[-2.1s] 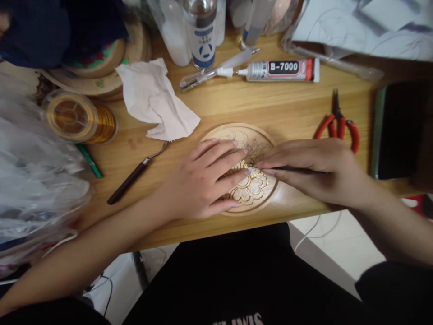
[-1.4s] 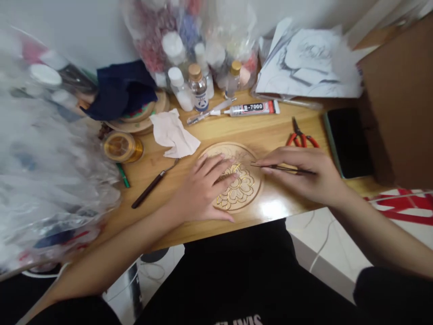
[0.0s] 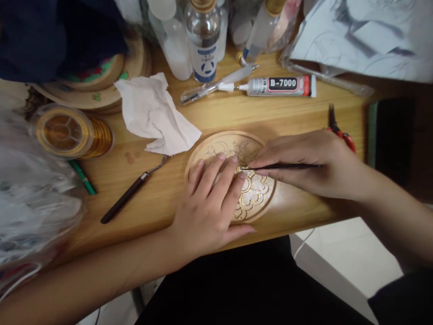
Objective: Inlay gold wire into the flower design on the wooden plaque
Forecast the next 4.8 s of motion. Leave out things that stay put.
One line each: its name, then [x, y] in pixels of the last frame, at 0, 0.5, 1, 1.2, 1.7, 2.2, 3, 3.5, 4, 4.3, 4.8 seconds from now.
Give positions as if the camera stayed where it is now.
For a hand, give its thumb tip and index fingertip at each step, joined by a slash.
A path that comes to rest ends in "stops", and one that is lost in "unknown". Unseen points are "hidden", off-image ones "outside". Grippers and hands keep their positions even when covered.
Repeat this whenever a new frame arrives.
black tweezers: [283, 166] [283, 176] [280, 188] [279, 189] [324, 185] [296, 191] [282, 174] [284, 175] [281, 174] [277, 155] [269, 145]
strand of gold wire: hidden hidden [304, 273] [303, 277] [314, 270] [328, 287] [314, 237] hidden hidden hidden [296, 158]
left hand: [257, 229]/[242, 177] [256, 228]/[242, 177] [256, 225]/[243, 177] [256, 224]/[243, 177] [255, 222]/[245, 178] [277, 207]/[244, 172] [287, 206]/[244, 171] [288, 207]/[244, 171] [287, 208]/[244, 171] stops
right hand: [262, 176]/[252, 175] [259, 181]/[246, 180] [256, 184]/[248, 183] [256, 186]/[247, 182] [295, 177]/[291, 166] [270, 193]/[261, 186] [257, 177]/[249, 172] [257, 178]/[248, 173] [258, 178]/[245, 173] [262, 172]/[247, 170] [257, 165]/[243, 163]

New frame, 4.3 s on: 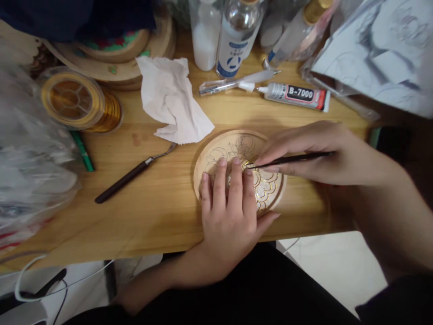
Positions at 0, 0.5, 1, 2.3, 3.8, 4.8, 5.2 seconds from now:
black tweezers: [290, 160] [282, 148] [280, 144] [286, 158] [289, 178] [295, 178] [292, 183]
strand of gold wire: hidden [307, 166] [324, 191] [337, 214] [319, 250] [315, 260] [311, 266]
right hand: [271, 174]/[258, 170] [268, 167]/[252, 163] [268, 160]/[250, 159] [269, 167]/[262, 174] [261, 173]/[259, 174] [278, 172]/[270, 164] [282, 177]/[272, 166]

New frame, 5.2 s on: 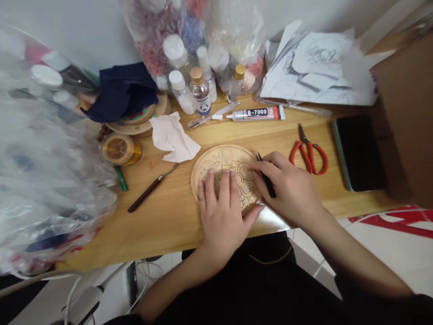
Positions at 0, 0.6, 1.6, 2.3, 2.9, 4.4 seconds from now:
black tweezers: [266, 176] [267, 178] [265, 181] [266, 178] [276, 173] [252, 170]
strand of gold wire: [292, 242] [287, 233] [278, 226] [276, 223] [284, 208] [274, 208]
left hand: [261, 201]/[233, 174] [261, 202]/[234, 173] [222, 203]/[227, 177] [224, 214]/[229, 173] [227, 230]/[230, 178] [229, 229]/[229, 178]
right hand: [256, 173]/[249, 166] [257, 176]/[248, 167] [254, 177]/[249, 169] [253, 175]/[249, 166] [251, 177]/[249, 166] [233, 177]/[231, 172]

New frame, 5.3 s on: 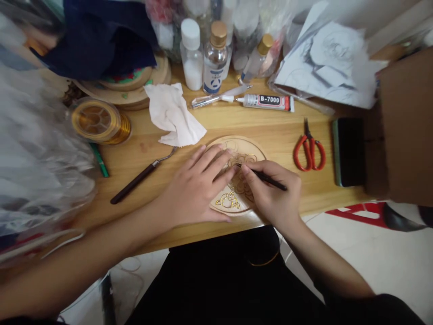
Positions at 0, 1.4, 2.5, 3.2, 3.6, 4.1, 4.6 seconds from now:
strand of gold wire: [279, 250] [259, 242] [254, 237] [253, 245] [237, 249] stops
left hand: [231, 217]/[234, 168] [239, 216]/[237, 168] [239, 212]/[235, 168] [240, 214]/[236, 168] [238, 210]/[236, 168] [237, 214]/[235, 169] [238, 214]/[235, 169]

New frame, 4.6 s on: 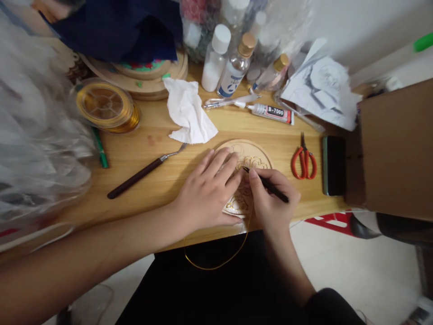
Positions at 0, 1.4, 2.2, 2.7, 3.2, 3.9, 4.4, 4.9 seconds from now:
black tweezers: [267, 183] [295, 192] [278, 192] [287, 192] [283, 188] [272, 185] [271, 186] [270, 189]
round wooden plaque with flower design: [242, 179] [241, 178] [250, 179] [257, 176] [253, 175] stops
strand of gold wire: [239, 249] [233, 249] [277, 248] [278, 243] [270, 236] [265, 234] stops
left hand: [240, 216]/[241, 172] [240, 217]/[242, 170] [266, 212]/[250, 171] [246, 201]/[244, 163] [241, 207]/[244, 170] [240, 200]/[239, 169] stops
right hand: [252, 173]/[249, 174] [277, 175]/[274, 175] [271, 184]/[263, 179] [274, 182]/[270, 175] [263, 185]/[266, 170] [253, 184]/[253, 169] [251, 183]/[250, 171] [253, 183]/[248, 173]

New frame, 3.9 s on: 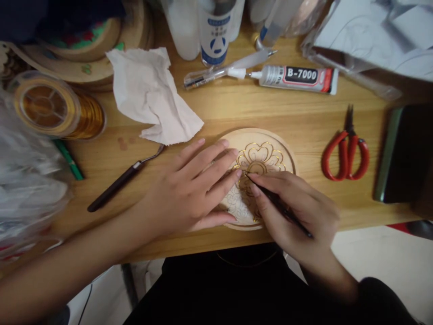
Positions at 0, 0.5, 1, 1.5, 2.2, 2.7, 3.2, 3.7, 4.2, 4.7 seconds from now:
black tweezers: [279, 204] [277, 205] [275, 209] [295, 207] [271, 197] [270, 197] [270, 197] [272, 195] [295, 205] [293, 201]
right hand: [254, 196]/[248, 181] [251, 194]/[246, 182] [253, 194]/[243, 185] [264, 193]/[265, 176] [258, 183]/[255, 173] [258, 183]/[255, 174] [257, 184]/[254, 174] [261, 183]/[251, 172] [263, 195]/[263, 178] [262, 192]/[262, 175]

